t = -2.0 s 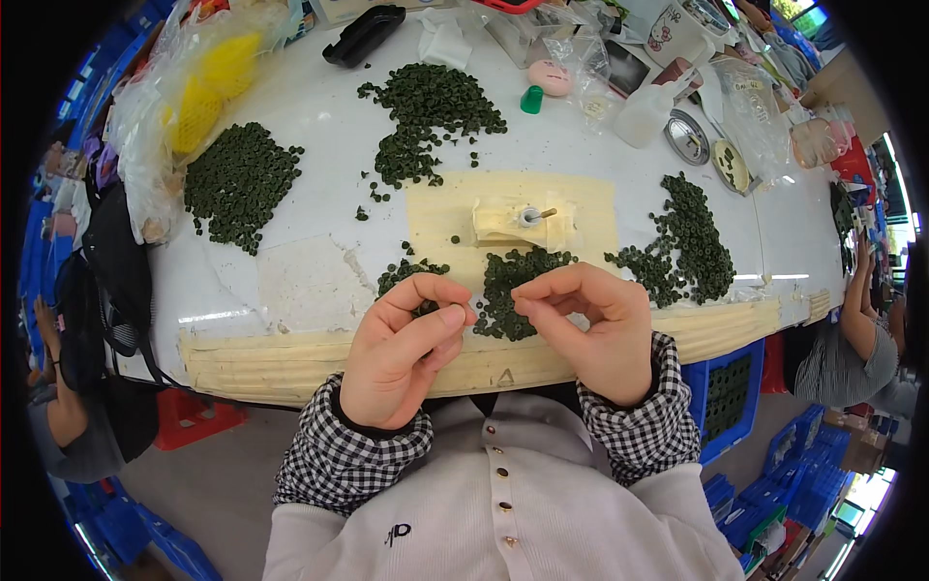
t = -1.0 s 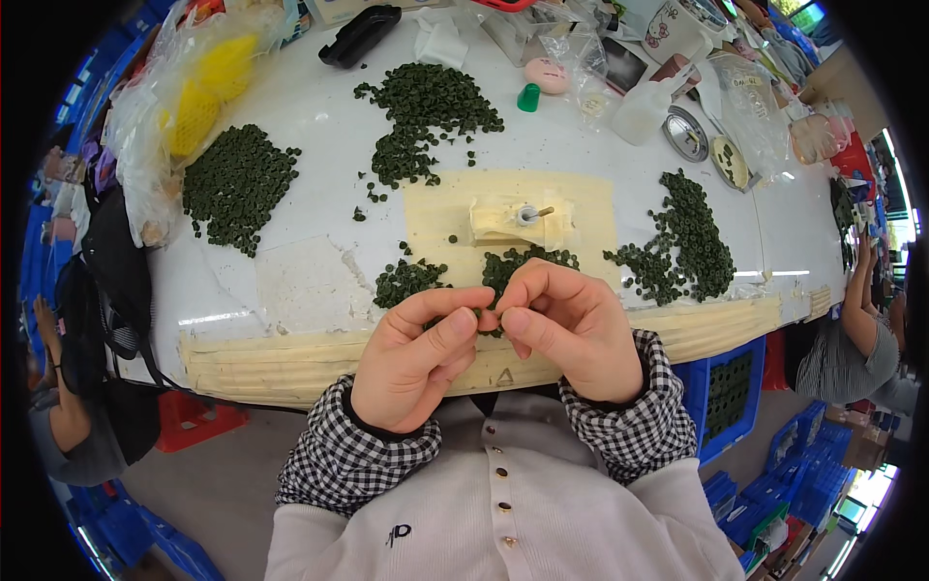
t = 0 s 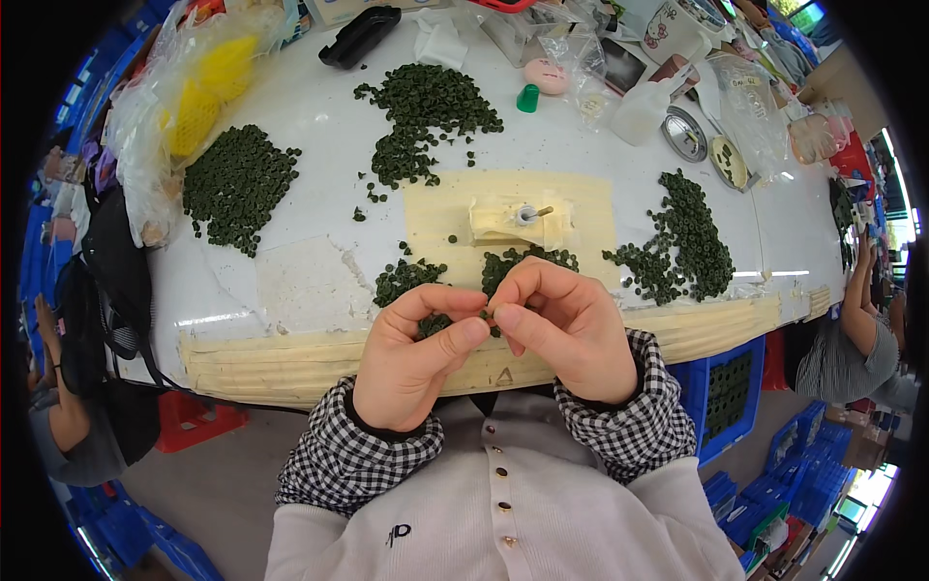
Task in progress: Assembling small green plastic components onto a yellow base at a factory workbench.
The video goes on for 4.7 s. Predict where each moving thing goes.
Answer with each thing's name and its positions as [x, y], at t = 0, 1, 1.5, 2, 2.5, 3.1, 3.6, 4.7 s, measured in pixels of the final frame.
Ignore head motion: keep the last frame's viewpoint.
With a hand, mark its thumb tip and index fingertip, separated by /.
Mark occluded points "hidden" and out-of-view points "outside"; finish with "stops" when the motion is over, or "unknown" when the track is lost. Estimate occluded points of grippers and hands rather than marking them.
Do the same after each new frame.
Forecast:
handful of small green plastic pieces: [433, 325] [426, 328] [429, 332] [427, 339] [398, 347] [410, 336] [429, 362] hidden
left hand: [473, 330]/[473, 302] [469, 321]/[474, 300] [475, 326]/[487, 318] [475, 332]/[481, 323] [399, 299]/[415, 313] [405, 297]/[439, 280] [432, 302]/[478, 310] [454, 316]/[474, 291]
right hand: [505, 317]/[496, 309] [502, 319]/[506, 304] [509, 320]/[512, 308] [503, 328]/[501, 312] [515, 308]/[516, 292] [509, 311]/[515, 306] [530, 309]/[525, 297] [526, 330]/[514, 309]

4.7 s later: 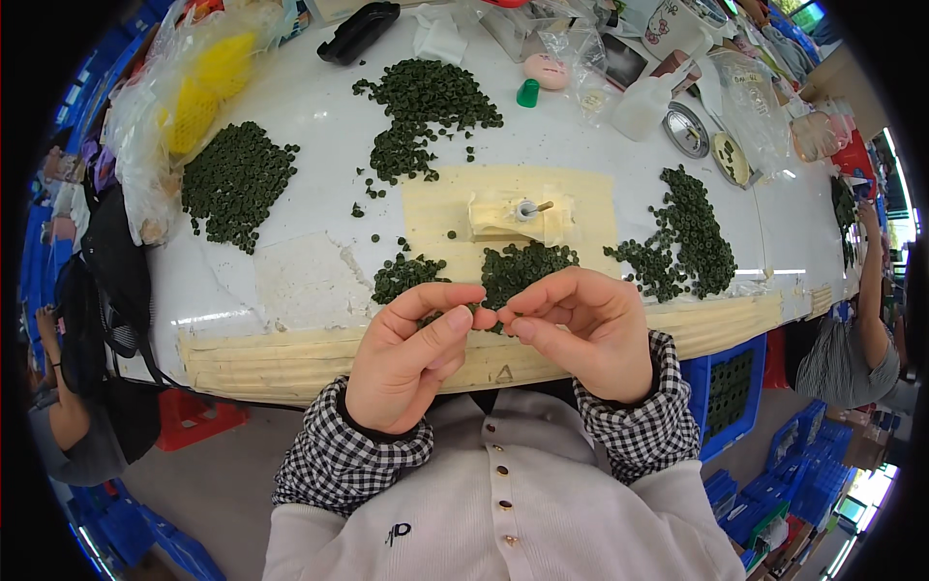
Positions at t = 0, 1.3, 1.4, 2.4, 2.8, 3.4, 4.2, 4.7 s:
handful of small green plastic pieces: hidden [433, 325] [433, 327] [440, 338] [432, 343] [429, 346] [387, 343] hidden
small green plastic piece: [473, 306] [485, 315] [487, 317] [498, 339] [495, 336] [492, 331] hidden hidden
left hand: [453, 313]/[474, 287] [471, 326]/[476, 301] [469, 329]/[475, 304] [483, 347]/[490, 334] [481, 345]/[492, 342] [477, 339]/[487, 327] [382, 294]/[410, 288] [419, 297]/[450, 297]
right hand: [526, 327]/[514, 306] [523, 318]/[517, 304] [522, 316]/[516, 303] [517, 346]/[517, 328] [507, 349]/[513, 326] [512, 336]/[507, 321] [493, 336]/[497, 324] [511, 316]/[514, 302]

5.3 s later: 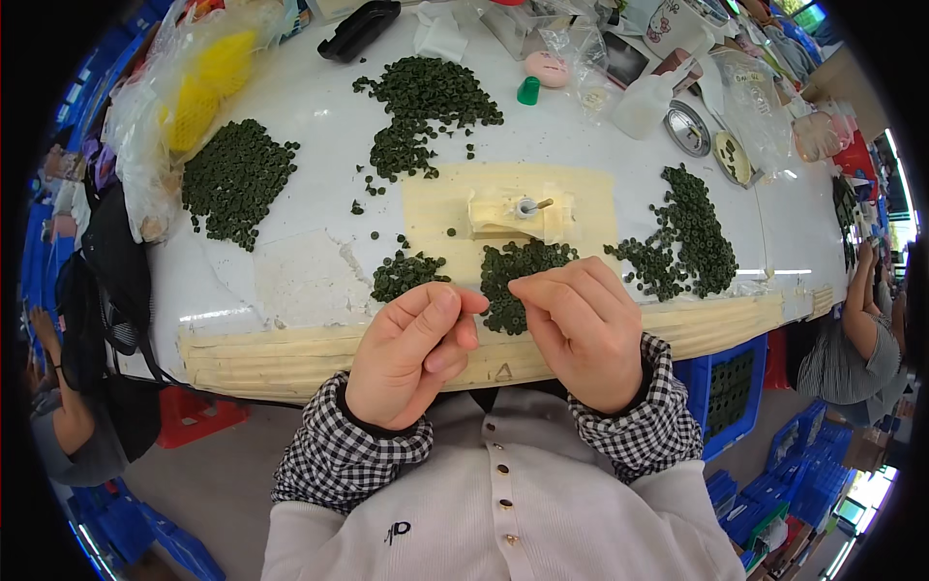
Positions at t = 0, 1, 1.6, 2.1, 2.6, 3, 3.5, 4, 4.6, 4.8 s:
handful of small green plastic pieces: hidden hidden [439, 318] [435, 316] hidden hidden hidden [445, 333] [434, 342] [433, 344]
small green plastic piece: hidden [472, 301] [479, 314] [483, 317] [487, 319] [482, 318] [479, 320] [496, 336] stops
left hand: [439, 298]/[479, 299] [447, 301]/[481, 279] [465, 325]/[467, 303] [462, 307]/[482, 290] [460, 303]/[487, 316] [459, 300]/[482, 315] [459, 301]/[482, 320] [479, 322]/[493, 332] [478, 335]/[493, 336] [481, 336]/[493, 334]
right hand: [540, 304]/[530, 282] [535, 313]/[524, 299] [524, 321]/[525, 308] [522, 319]/[528, 307] [511, 323]/[519, 306] [505, 326]/[510, 312] [513, 335]/[501, 319] [509, 342]/[520, 329] [507, 337]/[513, 324] [515, 335]/[513, 320]

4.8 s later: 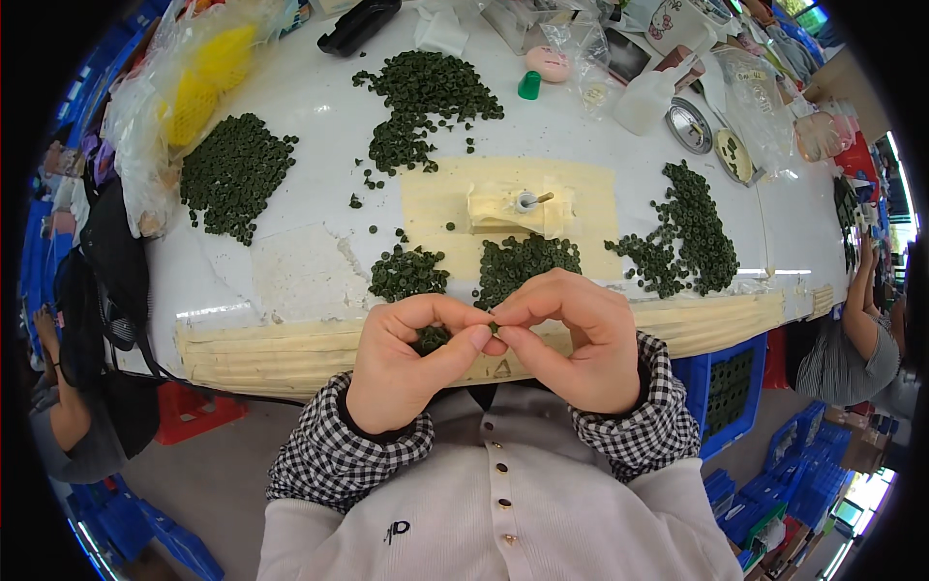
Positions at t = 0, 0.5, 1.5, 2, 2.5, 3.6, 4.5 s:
handful of small green plastic pieces: [430, 340] [415, 334] [402, 335] hidden hidden hidden [433, 336]
small green plastic piece: [493, 328] [477, 316] hidden hidden hidden hidden hidden
small green plastic piece: hidden hidden hidden hidden [474, 311] [488, 315] [498, 331]
left hand: [478, 331]/[490, 329] [460, 324]/[469, 321] [401, 282]/[449, 275] [450, 310]/[472, 284] [449, 314]/[478, 291] [465, 312]/[494, 306] [481, 335]/[492, 335]
right hand: [513, 331]/[511, 315] [499, 322]/[504, 310] [526, 296]/[521, 280] [526, 311]/[523, 298] [521, 318]/[510, 306] [510, 319]/[514, 308] [509, 339]/[515, 322]

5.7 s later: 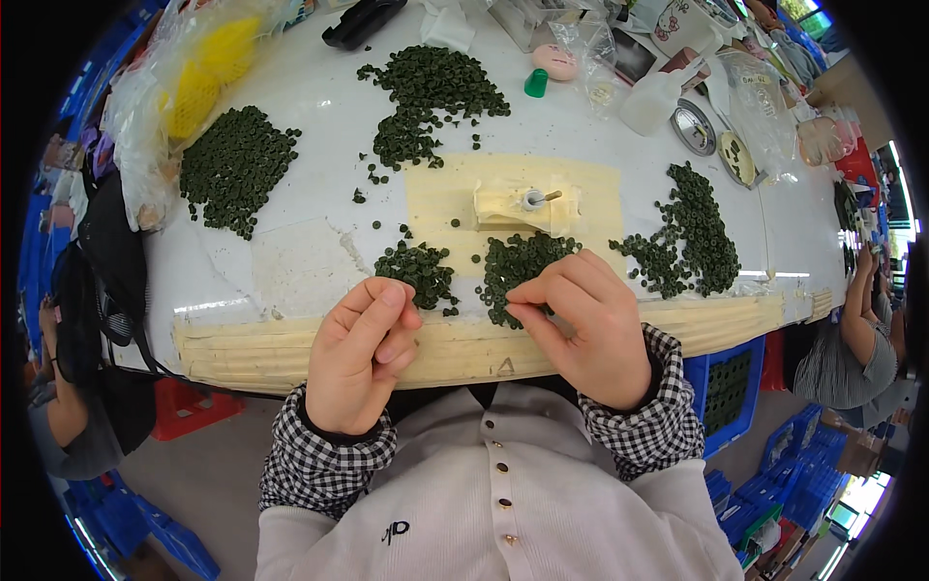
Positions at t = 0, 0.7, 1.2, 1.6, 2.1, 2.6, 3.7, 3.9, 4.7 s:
handful of small green plastic pieces: hidden [405, 338] [445, 345] [448, 351] [439, 340] hidden hidden hidden [437, 338]
small green plastic piece: hidden hidden hidden hidden hidden [528, 305] [494, 312] [495, 314] [501, 328]
left hand: [387, 291]/[404, 294] [392, 282]/[437, 294] [454, 303]/[502, 280] [451, 294]/[488, 309] [449, 293]/[476, 296] [452, 306]/[476, 299] [470, 303]/[495, 303] [474, 304]/[499, 304] [486, 335]/[495, 332]
right hand: [525, 306]/[532, 296] [521, 292]/[516, 278] [549, 300]/[548, 287] [541, 313]/[538, 296] [532, 317]/[531, 297] [538, 315]/[528, 297] [516, 313]/[521, 301] [513, 324]/[518, 313] [513, 334]/[523, 321]

